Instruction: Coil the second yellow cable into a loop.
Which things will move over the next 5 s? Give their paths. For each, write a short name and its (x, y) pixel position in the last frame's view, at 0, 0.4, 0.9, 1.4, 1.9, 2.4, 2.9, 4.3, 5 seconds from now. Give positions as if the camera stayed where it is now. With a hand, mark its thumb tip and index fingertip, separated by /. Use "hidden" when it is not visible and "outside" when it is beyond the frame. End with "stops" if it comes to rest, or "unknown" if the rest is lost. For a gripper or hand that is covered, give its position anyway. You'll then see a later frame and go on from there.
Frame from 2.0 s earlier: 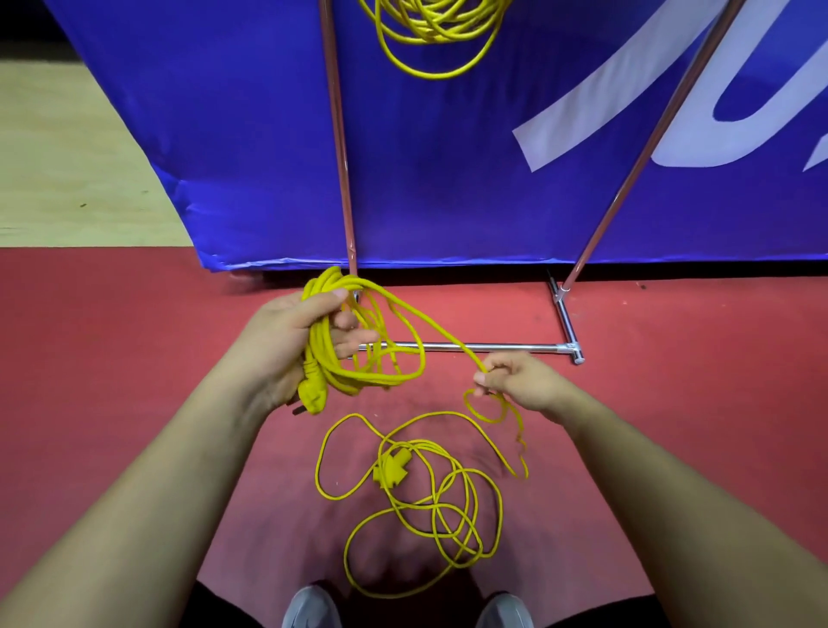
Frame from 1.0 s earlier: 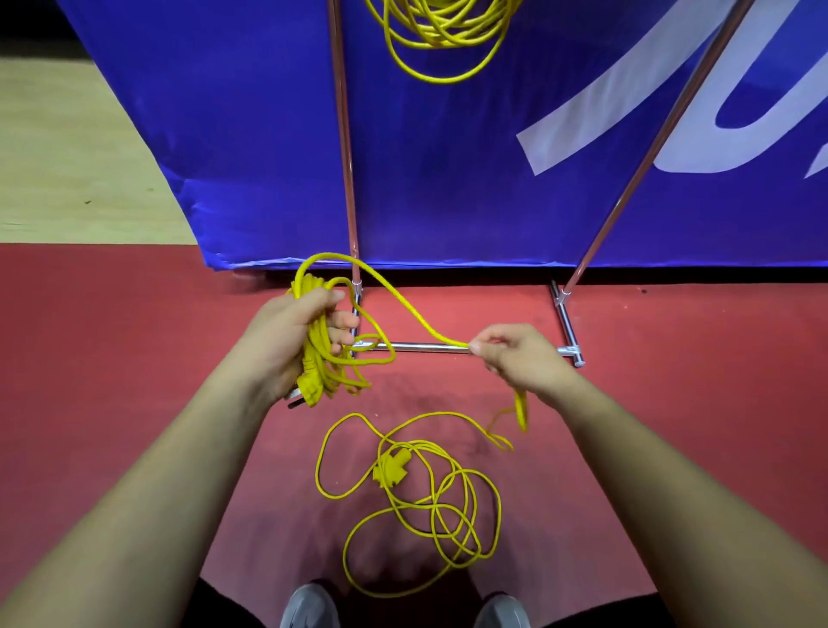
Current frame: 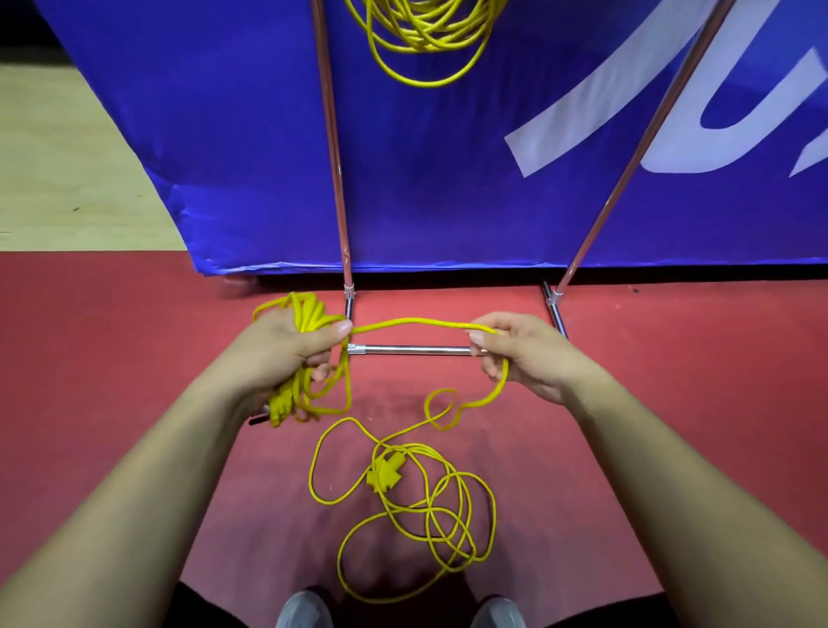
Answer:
yellow extension cable: (310, 388) (359, 411) (358, 444) (373, 417) (382, 438) (386, 425) (368, 455) (405, 453) (401, 423)
left hand: (355, 323)/(315, 343) (358, 336)/(343, 358) (381, 364)/(383, 397) (361, 321)/(355, 343) (365, 355)/(379, 368) (393, 346)/(351, 356) (392, 376)/(361, 364) (385, 355)/(343, 358) (377, 342)/(366, 340)
right hand: (468, 338)/(465, 332) (472, 361)/(458, 363) (428, 352)/(429, 361) (449, 340)/(451, 347) (442, 338)/(447, 357) (430, 370)/(436, 371) (403, 348)/(428, 343) (418, 360)/(413, 354) (424, 338)/(439, 350)

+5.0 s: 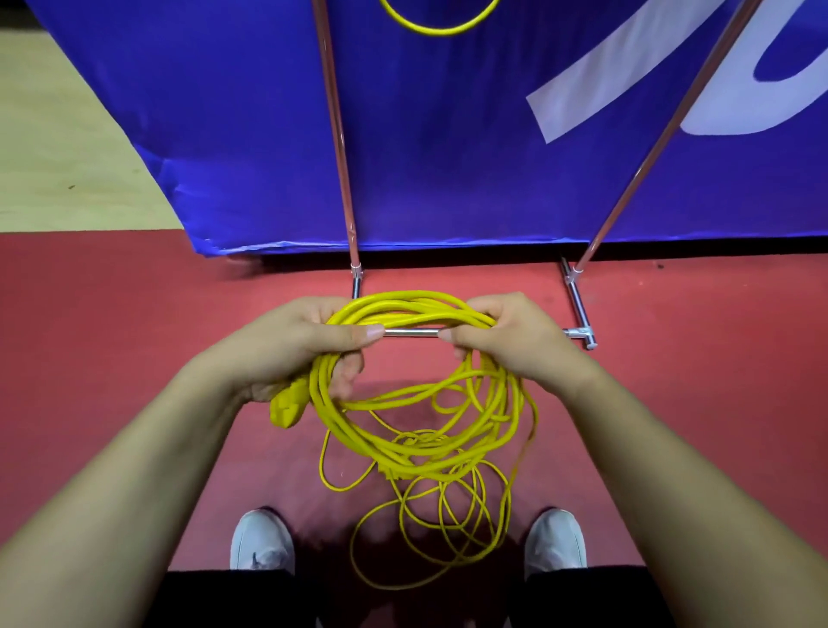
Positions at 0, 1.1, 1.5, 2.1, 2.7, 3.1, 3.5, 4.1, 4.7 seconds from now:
yellow extension cable: (417, 434) (378, 383) (358, 376) (355, 366) (392, 393) (383, 422) (387, 411) (382, 426) (379, 423)
left hand: (388, 344)/(376, 342) (363, 269)/(346, 285) (344, 263)/(331, 284) (336, 254)/(339, 277) (386, 281)/(376, 302) (414, 343)/(407, 369) (397, 310)/(389, 325) (405, 342)/(409, 363) (393, 339)/(403, 363)
right hand: (441, 335)/(457, 349) (408, 373)/(390, 392) (465, 347)/(469, 355) (479, 365)/(477, 377) (461, 331)/(462, 332) (428, 348)/(460, 362) (433, 345)/(443, 351) (404, 341)/(416, 356) (419, 341)/(420, 345)

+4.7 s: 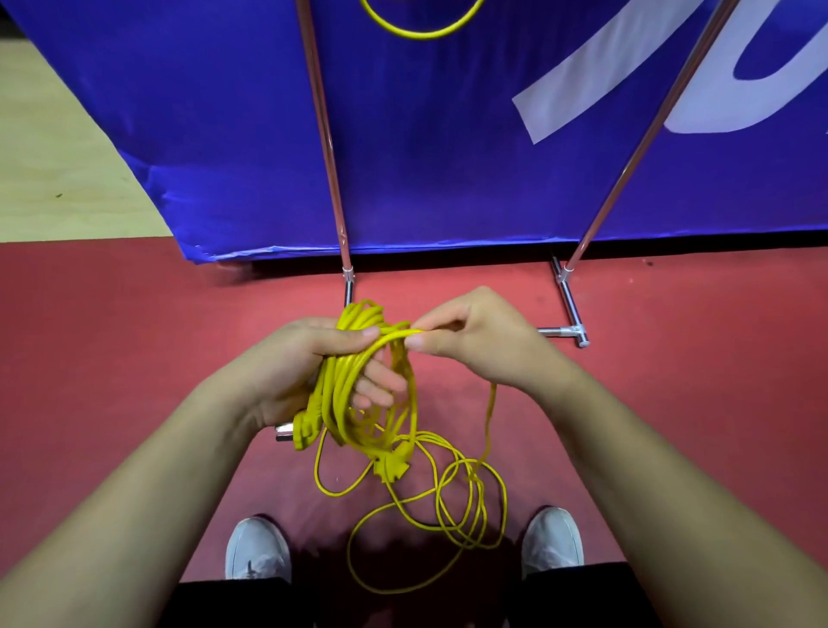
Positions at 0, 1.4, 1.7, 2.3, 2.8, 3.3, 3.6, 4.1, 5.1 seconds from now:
yellow extension cable: (369, 425) (405, 422) (411, 428) (389, 401) (343, 366) (350, 396) (392, 412) (353, 392) (358, 411)
left hand: (381, 340)/(391, 364) (377, 355)/(399, 313) (379, 397)/(377, 354) (367, 313)/(363, 311) (333, 280)/(325, 264) (378, 331)/(392, 329) (395, 338)/(403, 317) (378, 335)/(380, 281) (395, 373)/(398, 321)
right hand: (407, 342)/(408, 345) (436, 364)/(449, 361) (440, 373)/(452, 369) (450, 333)/(458, 319) (472, 322)/(475, 331) (411, 355)/(418, 377) (423, 295)/(426, 318) (446, 325)/(447, 337) (413, 360)/(418, 372)

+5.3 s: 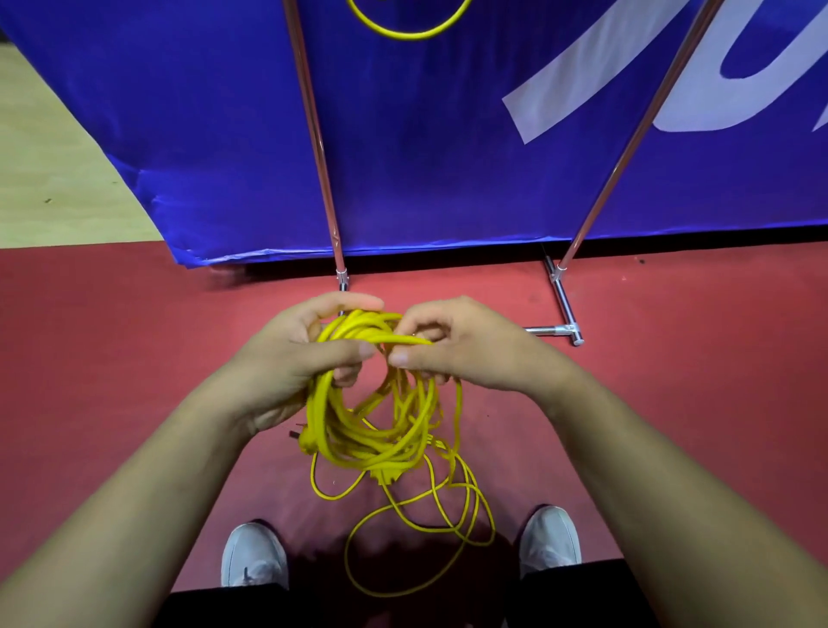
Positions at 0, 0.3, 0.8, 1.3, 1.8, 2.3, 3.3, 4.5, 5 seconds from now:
yellow extension cable: (375, 427) (350, 414) (372, 433) (360, 425) (332, 379) (315, 411) (359, 432) (357, 398) (356, 433)
left hand: (380, 362)/(386, 311) (360, 363)/(375, 311) (370, 336)/(384, 315) (361, 324)/(374, 312) (274, 251)/(290, 270) (341, 318)/(335, 322) (380, 356)/(386, 329) (352, 324)/(349, 292) (375, 360)/(380, 333)
right hand: (399, 357)/(406, 360) (443, 313)/(439, 323) (409, 354)/(426, 353) (439, 329)/(450, 334) (447, 347)/(447, 349) (477, 294)/(480, 325) (382, 333)/(388, 342) (416, 340)/(421, 347) (374, 339)/(382, 359)

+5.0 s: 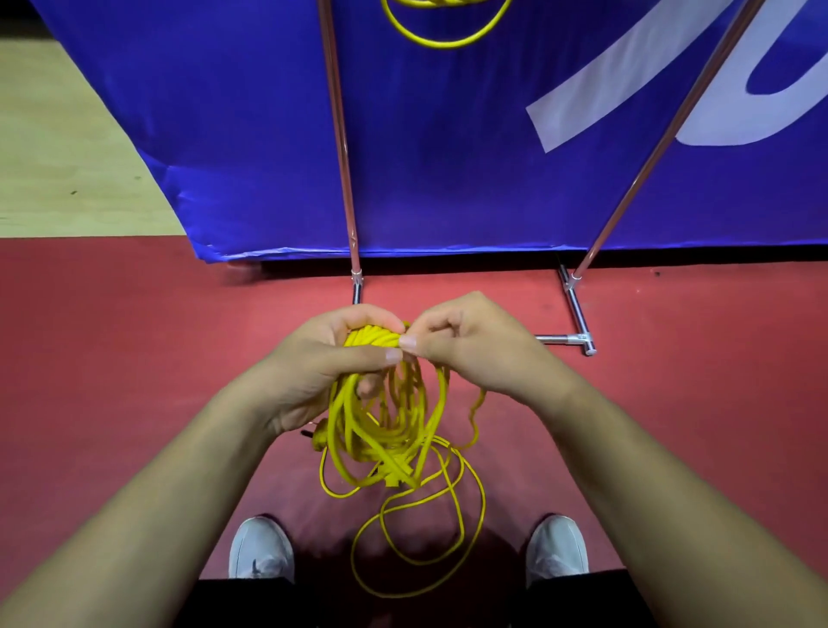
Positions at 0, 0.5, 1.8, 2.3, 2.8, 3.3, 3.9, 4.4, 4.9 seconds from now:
yellow extension cable: (382, 430) (355, 415) (370, 399) (370, 403) (323, 356) (383, 417) (370, 407) (380, 405) (365, 408)
left hand: (403, 359)/(407, 333) (383, 360)/(390, 329) (366, 295)/(370, 290) (365, 312)/(368, 296) (328, 276)/(340, 268) (388, 338)/(401, 318) (376, 337)/(384, 319) (373, 329)/(375, 305) (355, 317)/(370, 314)
right hand: (401, 338)/(408, 358) (458, 311)/(449, 324) (455, 351)/(475, 361) (469, 330)/(469, 342) (457, 344)/(458, 349) (406, 305)/(414, 337) (440, 303)/(441, 319) (428, 352)/(440, 366) (455, 310)/(453, 333)

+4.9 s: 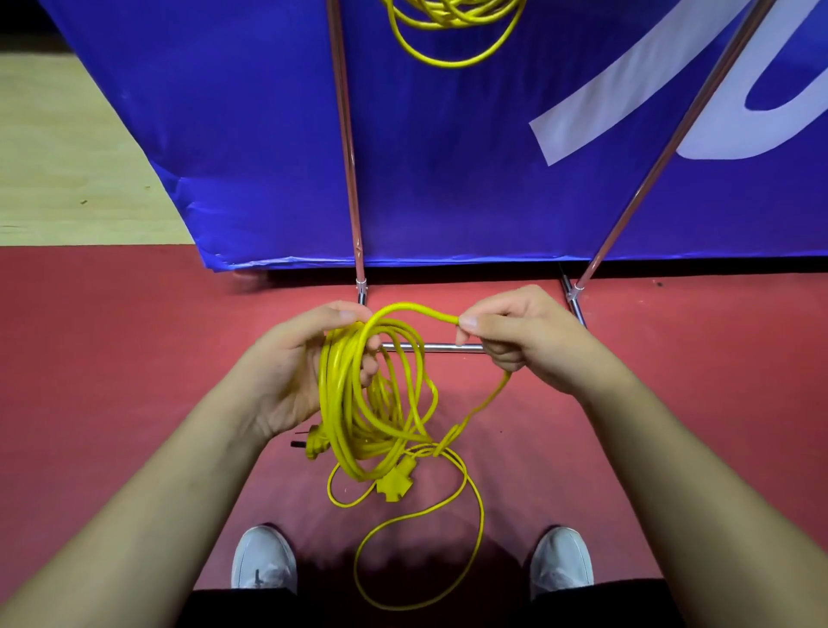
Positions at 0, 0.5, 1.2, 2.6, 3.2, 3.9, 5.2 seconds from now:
yellow extension cable: (375, 417) (396, 435) (394, 435) (358, 376) (354, 368) (296, 346) (306, 359)
left hand: (367, 328)/(380, 325) (404, 370)/(400, 338) (407, 382)/(418, 339) (350, 317)/(328, 333) (329, 300)/(350, 299) (255, 267)/(240, 285) (307, 294)/(288, 308)
right hand: (463, 321)/(460, 344) (430, 380)/(452, 396) (396, 416)/(395, 305) (461, 393)/(478, 401) (458, 374)/(451, 357) (510, 420)/(498, 420) (418, 403)/(411, 395)

